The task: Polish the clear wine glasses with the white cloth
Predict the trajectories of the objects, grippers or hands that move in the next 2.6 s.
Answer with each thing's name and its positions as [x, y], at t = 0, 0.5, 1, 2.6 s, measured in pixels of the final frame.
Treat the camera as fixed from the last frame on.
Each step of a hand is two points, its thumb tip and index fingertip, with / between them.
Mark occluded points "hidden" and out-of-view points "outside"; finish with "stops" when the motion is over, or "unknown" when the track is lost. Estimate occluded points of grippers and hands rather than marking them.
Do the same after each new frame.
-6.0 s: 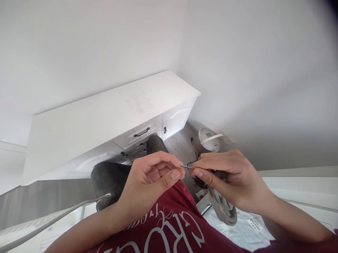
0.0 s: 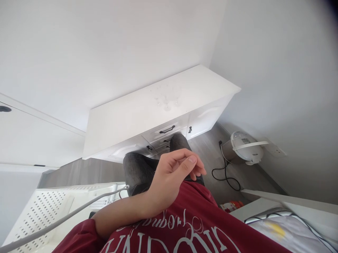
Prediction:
white cloth: hidden hidden [241, 201] [207, 196]
thin metal tool: hidden hidden [228, 167] [199, 161]
left hand: [197, 156]/[205, 172] [198, 157]/[206, 173] [201, 162]/[208, 165] [176, 152]/[187, 154]

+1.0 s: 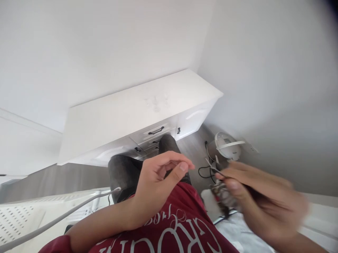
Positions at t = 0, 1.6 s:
white cloth: [224, 199] [194, 196]
thin metal tool: [213, 167] [187, 162]
left hand: [188, 163]/[195, 166] [164, 154]/[175, 156]
right hand: [224, 179]/[217, 179] [195, 174]/[190, 177]

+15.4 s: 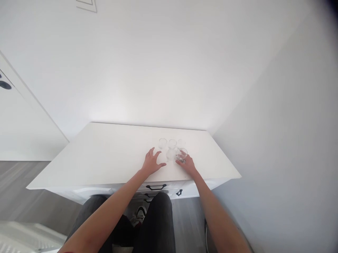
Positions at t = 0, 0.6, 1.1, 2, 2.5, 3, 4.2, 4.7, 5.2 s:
white cloth: [181, 159] [177, 160] [157, 158] [111, 156] [138, 159] [143, 172] [150, 131] [151, 133] hidden
clear wine glass: [161, 156] [162, 152] [134, 150] [84, 153] [85, 155] [96, 158] [139, 130] stops
clear wine glass: [182, 155] [179, 155] [158, 153] [108, 150] [109, 143] stops
clear wine glass: [171, 155] [169, 153] [142, 149] [94, 150] [91, 150] stops
clear wine glass: [172, 145] [171, 144] [144, 141] [96, 140] stops
clear wine glass: [163, 144] [164, 143] [135, 141] [83, 143] stops
clear wine glass: [181, 145] [180, 145] [159, 143] [109, 139] hidden hidden hidden hidden hidden
left hand: [165, 164]/[160, 152] [168, 159]/[166, 151] [143, 156]/[140, 149] [99, 158]/[96, 153] [95, 161]/[91, 157] [99, 154]/[104, 152] [143, 130]/[142, 127] [142, 129]/[140, 126] [144, 131]/[143, 127]
right hand: [177, 160]/[177, 155] [173, 162]/[172, 157] [153, 160]/[153, 156] [106, 160]/[108, 153] [139, 160]/[138, 156] [144, 171]/[147, 169] [153, 130]/[152, 131] [154, 131]/[156, 131] unknown

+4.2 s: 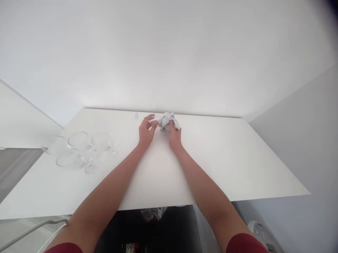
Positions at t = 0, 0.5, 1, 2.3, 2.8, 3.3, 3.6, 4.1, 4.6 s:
white cloth: [168, 122] [170, 125] hidden [168, 126] [164, 127] [166, 128] [166, 128] [164, 129] [172, 125]
clear wine glass: [152, 121] [150, 122] [153, 122] [158, 125] [156, 125] [156, 126] [155, 126] [154, 126] [160, 127]
left hand: [158, 122]/[155, 116] [156, 121]/[153, 114] [159, 123]/[158, 115] [161, 124]/[165, 118] [162, 127]/[167, 120] unknown

